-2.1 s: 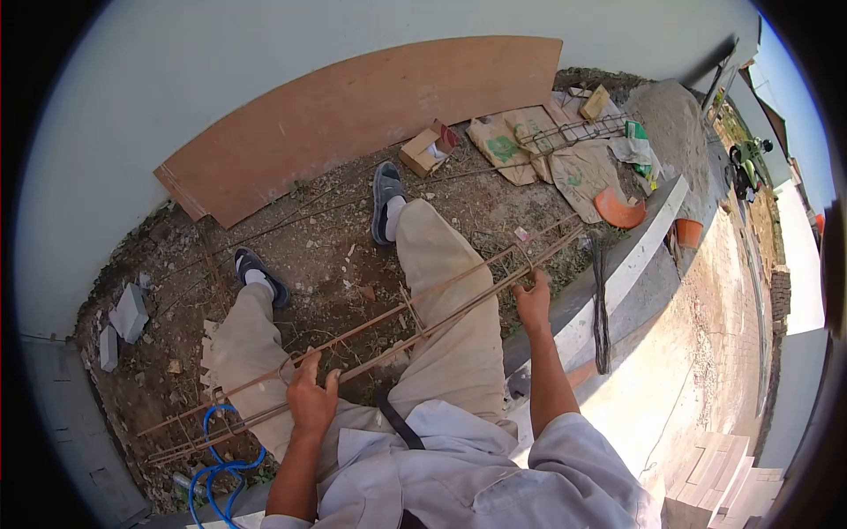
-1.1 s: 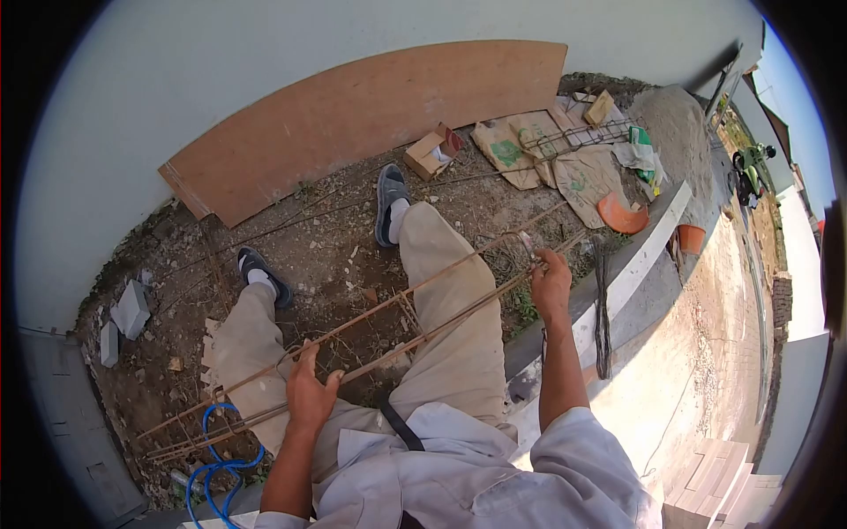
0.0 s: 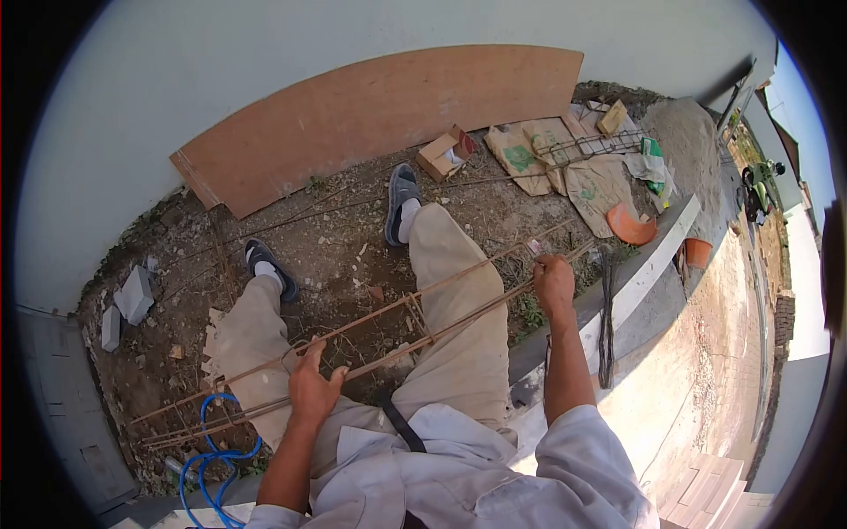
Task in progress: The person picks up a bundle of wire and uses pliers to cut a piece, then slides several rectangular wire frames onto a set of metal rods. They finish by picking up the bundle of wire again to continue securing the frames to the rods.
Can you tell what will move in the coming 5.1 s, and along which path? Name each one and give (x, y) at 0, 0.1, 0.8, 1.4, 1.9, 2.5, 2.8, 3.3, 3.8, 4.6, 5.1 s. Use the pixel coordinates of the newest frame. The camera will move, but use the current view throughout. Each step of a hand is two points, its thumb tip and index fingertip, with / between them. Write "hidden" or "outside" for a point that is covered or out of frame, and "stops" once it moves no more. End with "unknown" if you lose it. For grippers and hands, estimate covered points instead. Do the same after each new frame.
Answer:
rusty metal rods with rectangular frames: (390, 333) (390, 334) (335, 361) (294, 379) (286, 383) (325, 363) (361, 347) (365, 346) (380, 339) (310, 370) (310, 372)
left hand: (342, 373)/(322, 344) (342, 373)/(321, 344) (342, 371)/(322, 343) (339, 372)/(323, 351) (255, 397)/(240, 388) (261, 394)/(249, 384) (321, 382)/(309, 368) (343, 370)/(331, 351) (335, 365)/(318, 337) (233, 396)/(222, 392) (274, 389)/(269, 386)
right hand: (537, 264)/(539, 260) (540, 264)/(543, 260) (396, 332)/(394, 300) (380, 376)/(348, 326) (380, 371)/(348, 324) (381, 361)/(378, 309) (474, 298)/(484, 267) (468, 308)/(467, 290) (442, 337)/(441, 314) (422, 309)/(427, 296) (397, 332)/(390, 323)

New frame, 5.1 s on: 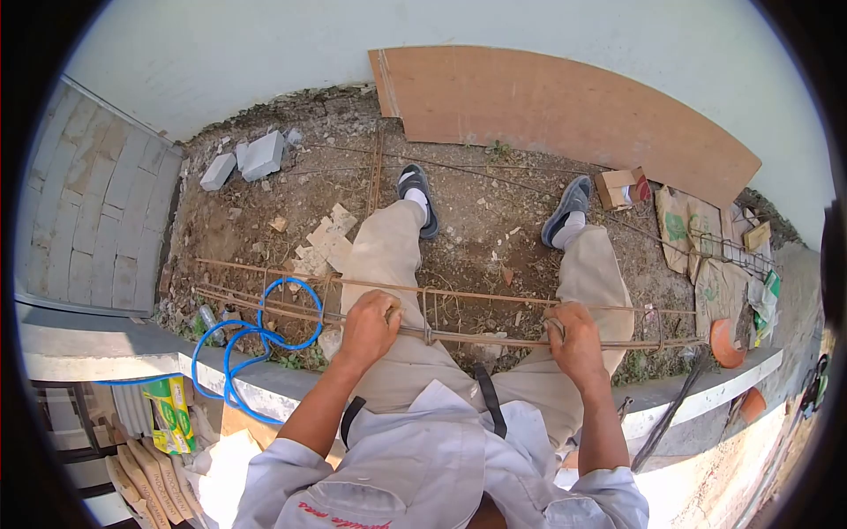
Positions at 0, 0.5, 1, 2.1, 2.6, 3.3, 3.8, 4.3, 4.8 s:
rusty metal rods with rectangular frames: (450, 317) (447, 314) (442, 307) (489, 325) (471, 310) (465, 313) (467, 323) (465, 323) (448, 327)
left hand: (398, 313)/(395, 308) (414, 325)/(413, 291) (413, 325)/(410, 285) (390, 330)/(397, 288) (386, 333)/(390, 292) (408, 348)/(406, 331) (415, 357)/(416, 348) (414, 349)/(415, 346) (414, 345)/(411, 340)
right hand: (552, 325)/(551, 314) (508, 337)/(510, 300) (510, 339)/(512, 286) (508, 329)/(511, 298) (501, 324)/(504, 294) (495, 344)/(501, 324) (503, 367)/(504, 361) (505, 367)/(510, 354) (514, 363)/(514, 357)

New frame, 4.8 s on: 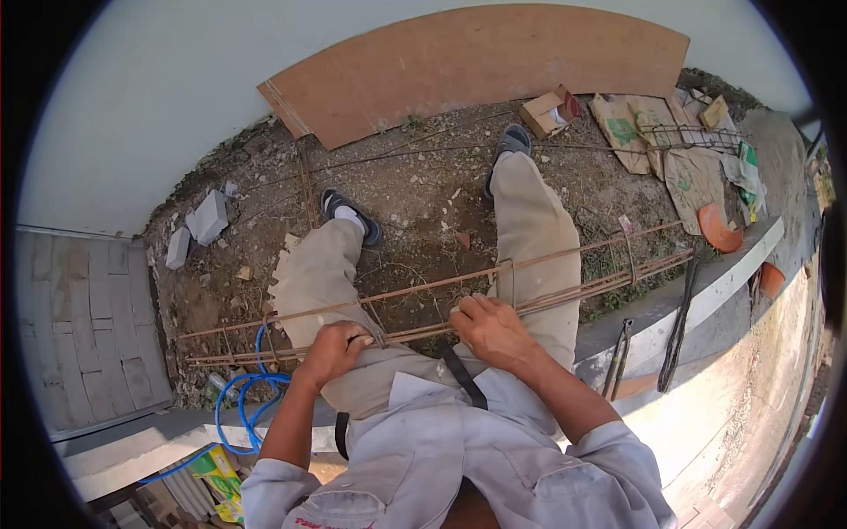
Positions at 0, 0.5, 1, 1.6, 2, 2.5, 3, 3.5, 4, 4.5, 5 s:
rusty metal rods with rectangular frames: (426, 309) (450, 304) (449, 300) (450, 301) (457, 296) (475, 291) (445, 301) stops
folded bundle of dark tie wire: (679, 325) (679, 325) (679, 325) (679, 325) (679, 325) (685, 320) (726, 290) (354, 217) (328, 225) stops
left hand: (367, 343)/(365, 339) (367, 343)/(365, 340) (367, 341)/(363, 340) (360, 332)/(357, 330) (349, 329)/(347, 328) (347, 313)/(344, 303) (485, 291)/(484, 270) (398, 220)/(406, 208) (367, 223)/(374, 209) (393, 219)/(392, 202) (396, 222)/(397, 204)
right hand: (465, 330)/(463, 324) (459, 338)/(461, 332) (459, 339)/(461, 330) (459, 343)/(460, 333) (459, 343)/(459, 334) (666, 336)/(691, 332) (686, 348)/(692, 349) (497, 273)/(525, 214) (497, 259)/(497, 259) (521, 255)/(518, 259) (528, 254)/(522, 260)

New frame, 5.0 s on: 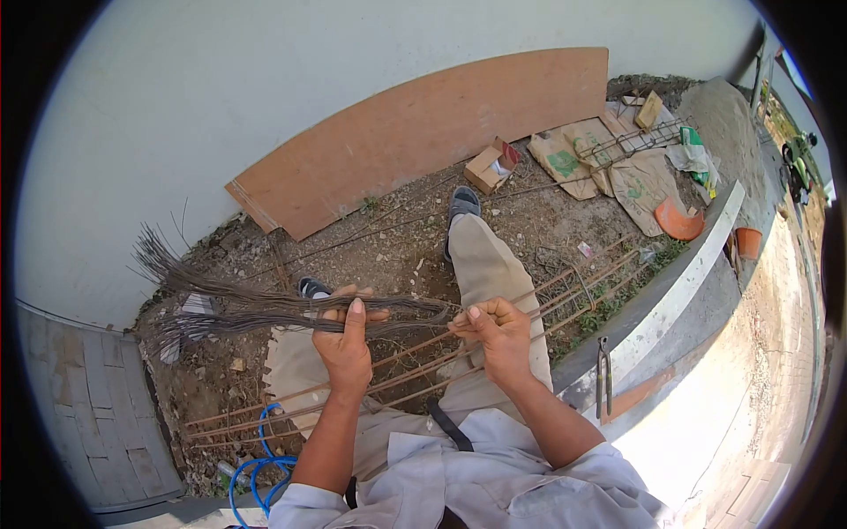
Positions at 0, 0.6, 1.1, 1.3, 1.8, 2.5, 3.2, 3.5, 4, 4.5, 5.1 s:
folded bundle of dark tie wire: (304, 311) (290, 314) (316, 308) (338, 298) (362, 304) (323, 273) (408, 265) (436, 269) (452, 265) (708, 227) (670, 313)
single strand of tie wire: hidden hidden hidden hidden hidden (542, 287) (523, 128) (421, 218) (406, 235) (394, 250) (402, 261)
left hand: (356, 303)/(354, 289) (347, 302)/(346, 288) (356, 299)/(360, 289) (367, 285)/(374, 279) (372, 291)/(377, 289) (350, 256)/(355, 258) (386, 244)/(406, 238) (428, 262)/(443, 259) (427, 261)/(433, 258) (393, 260)/(394, 256) (405, 269)/(403, 261)
right hand: (472, 308)/(469, 314) (476, 303)/(466, 305) (491, 291)/(481, 311) (520, 273)/(509, 299) (515, 292)/(524, 308) (610, 270)/(624, 283) (573, 205)/(569, 210) (474, 284)/(469, 290) (502, 326)/(495, 312) (693, 290)/(689, 286) (656, 358)/(654, 361)

